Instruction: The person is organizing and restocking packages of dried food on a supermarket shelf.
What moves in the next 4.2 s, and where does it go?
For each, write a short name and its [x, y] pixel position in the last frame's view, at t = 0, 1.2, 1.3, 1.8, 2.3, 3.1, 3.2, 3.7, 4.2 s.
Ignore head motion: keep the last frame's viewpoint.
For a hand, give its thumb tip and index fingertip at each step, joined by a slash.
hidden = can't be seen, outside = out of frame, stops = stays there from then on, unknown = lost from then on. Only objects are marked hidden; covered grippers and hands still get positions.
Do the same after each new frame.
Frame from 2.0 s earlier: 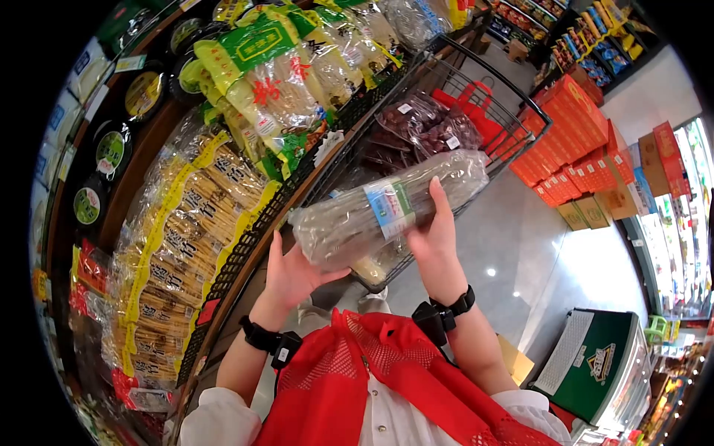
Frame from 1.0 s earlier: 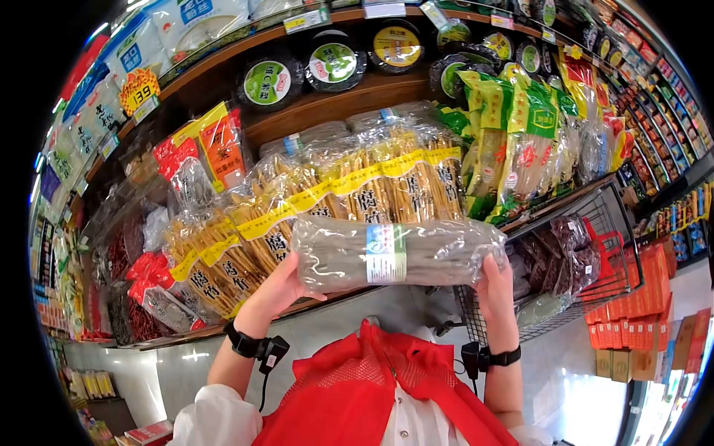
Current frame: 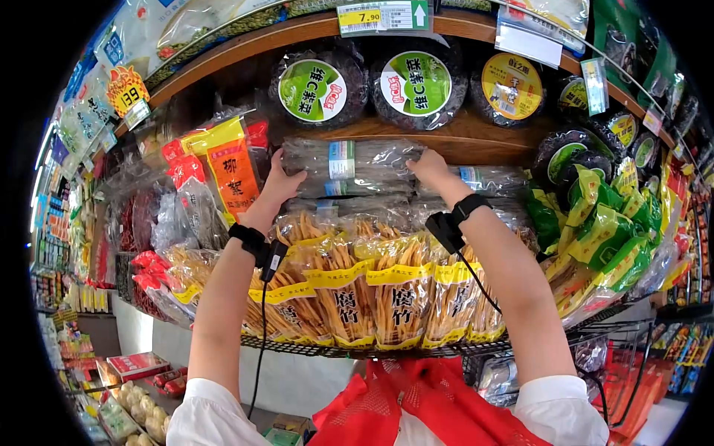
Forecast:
clear pack of grey glass noodles with blue-green label: [349, 165] [343, 171] [341, 178] stops
clear pack of grey glass noodles with blue-green label: hidden hidden hidden hidden [509, 369] [509, 369] [509, 369] [509, 369] [539, 407]
left hand: [308, 167]/[283, 149] [298, 197]/[293, 160] [297, 198]/[292, 165] [315, 190]/[314, 162] [434, 315]/[454, 288] [497, 393]/[507, 379] [497, 388]/[507, 372] [496, 387]/[516, 362] [535, 417]/[532, 408]
right hand: [402, 164]/[422, 155] [425, 181]/[445, 156] [427, 198]/[445, 173] [497, 337]/[511, 313] [490, 428]/[499, 419] [511, 425]/[514, 424] stops

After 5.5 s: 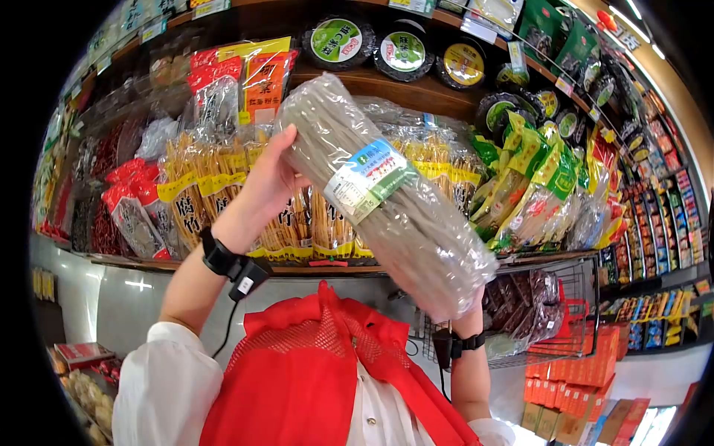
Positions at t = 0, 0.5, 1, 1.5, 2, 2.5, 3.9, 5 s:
clear pack of grey glass noodles with blue-green label: [377, 187] [407, 216] [473, 214] [499, 208] [433, 198] [371, 166] [434, 129] [438, 126]
left hand: [288, 121]/[314, 121] [390, 131]/[374, 119] [473, 206]/[461, 182] [504, 249]/[487, 209] [438, 223]/[439, 201] [361, 161]/[366, 151] [339, 111]/[347, 91] [357, 140]/[359, 122]
right hand: [464, 268]/[441, 246] [428, 281]/[413, 231] [491, 272]/[474, 242] [501, 268]/[517, 224] [492, 237]/[494, 208] [412, 212]/[434, 156] [451, 127]/[440, 112] [428, 119]/[429, 107]

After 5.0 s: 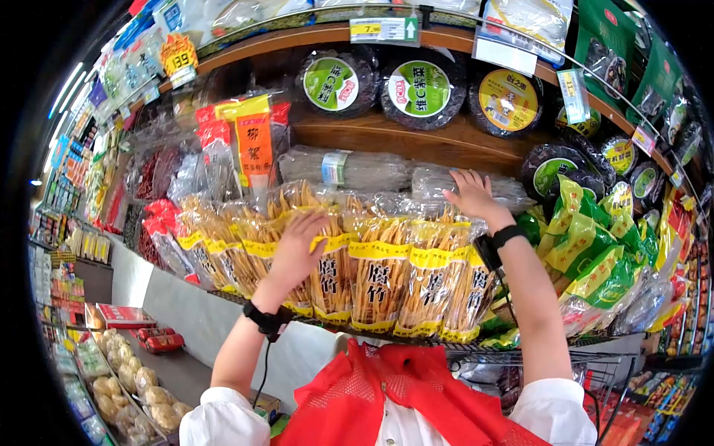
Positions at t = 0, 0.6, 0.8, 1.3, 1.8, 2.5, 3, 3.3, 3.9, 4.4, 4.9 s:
clear pack of grey glass noodles with blue-green label: hidden hidden hidden [472, 392] [472, 392] [472, 392] [472, 392] [472, 392] [483, 398] [523, 420] outside
left hand: [324, 237]/[326, 214] [307, 310]/[315, 288] [307, 332]/[317, 313] [375, 395]/[397, 385] outside/[433, 445] [440, 439]/[450, 426] [469, 404]/[470, 389] [462, 399]/[472, 384] [474, 407]/[486, 387] [522, 431]/[518, 415] outside
right hand: [443, 189]/[453, 167] [466, 335]/[477, 324] [443, 394]/[451, 389] outside outside outside outside/[520, 442] [512, 431]/[514, 425] [529, 433]/[530, 427] [539, 436]/[539, 429] outside/[548, 436]

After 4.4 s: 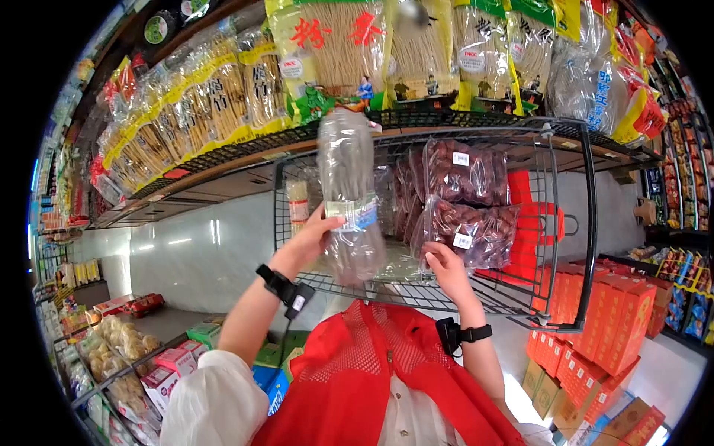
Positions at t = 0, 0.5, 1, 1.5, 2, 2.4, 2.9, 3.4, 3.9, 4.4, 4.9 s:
clear pack of grey glass noodles with blue-green label: [350, 203] [303, 244] [176, 315] [118, 286] [89, 178] [111, 141] [96, 128] [115, 117] [143, 49] [158, 47] [160, 50]
left hand: [343, 217]/[344, 198] [282, 295]/[295, 267] [152, 329]/[174, 296] [150, 340]/[124, 330] [100, 215]/[99, 184] [100, 162]/[109, 146] [96, 146]/[110, 137] [106, 130]/[118, 128] [128, 59]/[137, 57] [146, 70]/[142, 59] [152, 68]/[156, 51]
right hand: [427, 254]/[427, 243] [399, 252]/[392, 221] [209, 335]/[221, 250] [128, 274]/[132, 252] [110, 195]/[103, 157] [124, 145]/[107, 139] [106, 115]/[118, 64] [135, 100]/[145, 78] [169, 34]/[178, 18] [183, 36]/[190, 21] [185, 39]/[190, 28]

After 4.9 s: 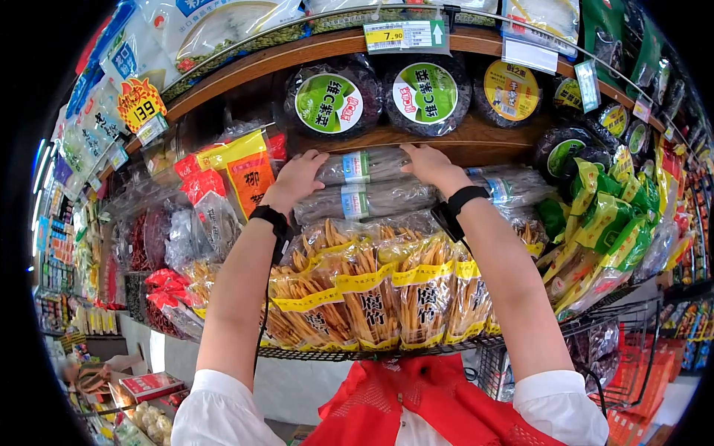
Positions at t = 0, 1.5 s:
clear pack of grey glass noodles with blue-green label: [358, 166] [362, 183]
left hand: [318, 184]/[326, 152] [334, 344]/[325, 307]
right hand: [404, 166]/[403, 142] [533, 346]/[540, 330]

